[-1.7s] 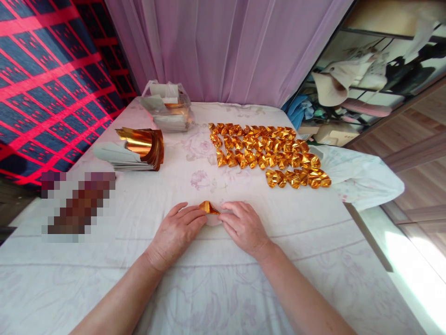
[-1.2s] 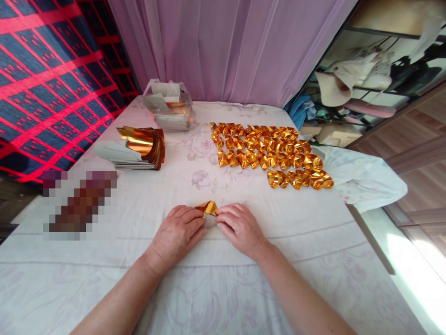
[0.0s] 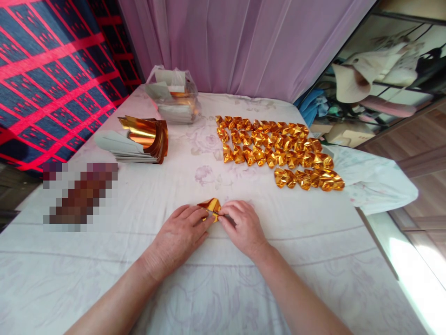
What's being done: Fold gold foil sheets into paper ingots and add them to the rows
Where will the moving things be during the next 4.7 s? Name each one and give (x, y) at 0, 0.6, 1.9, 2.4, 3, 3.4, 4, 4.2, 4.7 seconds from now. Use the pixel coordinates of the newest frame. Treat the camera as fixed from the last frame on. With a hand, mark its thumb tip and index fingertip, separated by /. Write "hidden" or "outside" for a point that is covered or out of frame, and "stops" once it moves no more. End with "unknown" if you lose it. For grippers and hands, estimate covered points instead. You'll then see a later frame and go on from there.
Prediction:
left hand: (207, 229)/(216, 219) (208, 229)/(216, 219) (207, 231)/(214, 219) (207, 233)/(216, 222) (207, 233)/(215, 223) (205, 233)/(211, 226) (203, 232)/(210, 228) (202, 231)/(210, 228) (189, 215)/(197, 211)
right hand: (221, 215)/(219, 217) (231, 215)/(218, 215) (220, 215)/(218, 216) stops

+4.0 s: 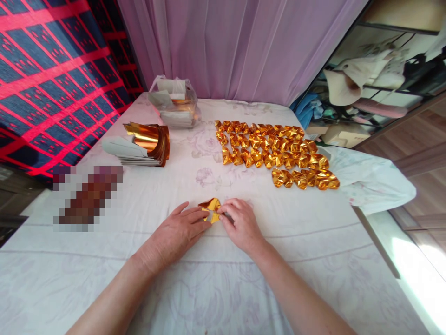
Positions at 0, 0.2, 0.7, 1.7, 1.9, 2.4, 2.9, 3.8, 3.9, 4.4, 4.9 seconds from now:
left hand: (204, 230)/(211, 227) (204, 229)/(211, 227) (190, 214)/(198, 211) (199, 216)/(203, 216) (198, 213)/(203, 213) (204, 214)/(204, 213) (203, 211)/(201, 213) (201, 207)/(198, 211) (201, 207)/(199, 210) (200, 207)/(208, 204) (200, 209)/(210, 202)
right hand: (222, 215)/(217, 214) (223, 214)/(217, 214) (223, 214)/(218, 215) (219, 222)/(214, 219) (220, 221)/(214, 215) (220, 213)/(216, 213) (221, 208)/(220, 212) (220, 204)/(224, 211) (220, 204)/(224, 211) (220, 206)/(213, 202) (222, 209)/(211, 201)

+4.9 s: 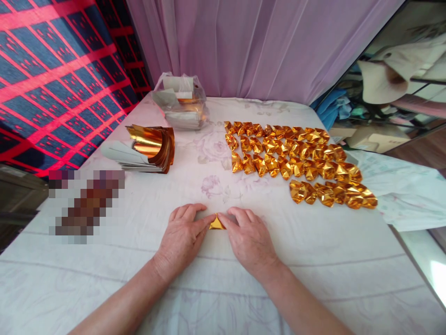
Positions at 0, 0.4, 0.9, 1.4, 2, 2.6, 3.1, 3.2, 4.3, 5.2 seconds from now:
gold foil paper ingot: (217, 222) (220, 222) (218, 222) (217, 222) (218, 221) (215, 221) (216, 220) (216, 221) (216, 215) (228, 201)
left hand: (205, 223)/(216, 216) (208, 224)/(216, 217) (208, 224)/(217, 217) (202, 223)/(214, 218) (207, 231)/(213, 221) (208, 227)/(211, 219) (208, 225)/(210, 219) (207, 225)/(210, 219) (204, 217)/(208, 214) (216, 202)/(218, 201)
right hand: (229, 225)/(218, 215) (225, 224)/(226, 224) (227, 223)/(227, 222) (232, 222)/(227, 224) (232, 222)/(226, 224) (226, 229)/(220, 218) (225, 225)/(219, 217) (225, 225)/(220, 219) (229, 220)/(221, 215) (239, 204)/(235, 202)

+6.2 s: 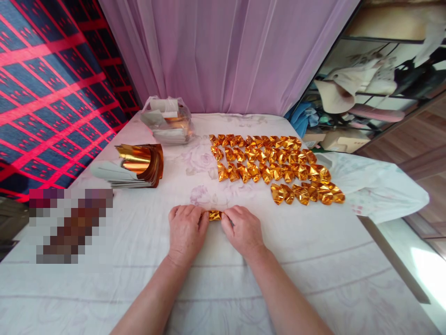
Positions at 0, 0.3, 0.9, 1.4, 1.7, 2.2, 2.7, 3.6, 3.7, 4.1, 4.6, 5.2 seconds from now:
gold foil paper ingot: (215, 216) (216, 216) (215, 217) (214, 219) (216, 219) (215, 216) (216, 217) (215, 218) (215, 218) (216, 210) (219, 204) (260, 191)
right hand: (226, 213)/(225, 222) (227, 214)/(226, 223) (224, 213)/(223, 222) (225, 215)/(225, 226) (225, 214)/(225, 227) (227, 214)/(226, 226) (228, 213)/(227, 225) (225, 217)/(225, 228) (225, 216)/(225, 227) (227, 215)/(226, 215) (236, 210)/(235, 217) (267, 202)/(266, 208)

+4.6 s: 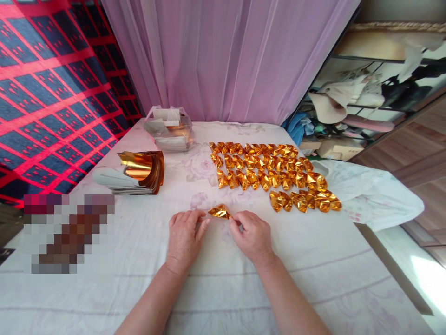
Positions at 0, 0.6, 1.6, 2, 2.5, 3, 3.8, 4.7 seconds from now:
gold foil paper ingot: (220, 212) (259, 198) stops
left hand: (207, 219)/(205, 217) (202, 217)/(204, 218) (202, 218)/(204, 218) (202, 218)/(204, 217) (202, 218)/(204, 217) (201, 218)/(204, 217) (201, 218)/(204, 217) (194, 221)/(199, 213)
right hand: (236, 218)/(235, 225) (266, 210)/(265, 216) (262, 208)/(264, 218) (264, 208)/(264, 215) (263, 207)/(264, 214) (254, 204)/(257, 197) (253, 205)/(254, 198) (236, 219)/(229, 209)

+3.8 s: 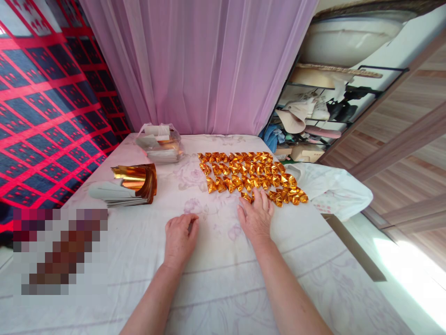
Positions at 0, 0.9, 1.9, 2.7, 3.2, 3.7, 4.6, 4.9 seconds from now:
gold foil sheet with white back: hidden hidden hidden hidden (133, 177) (160, 196) (210, 230) (210, 234)
left hand: (195, 221)/(197, 220) (189, 225)/(192, 218) (146, 177)/(140, 170) (147, 181)/(141, 176) (146, 175)/(137, 170) unknown
right hand: (239, 205)/(240, 199) (225, 219)/(219, 211) (225, 220)/(217, 220) (225, 218)/(218, 218) (225, 218)/(218, 219) (228, 213)/(221, 205) (220, 223)/(219, 206) (228, 229)/(217, 213)

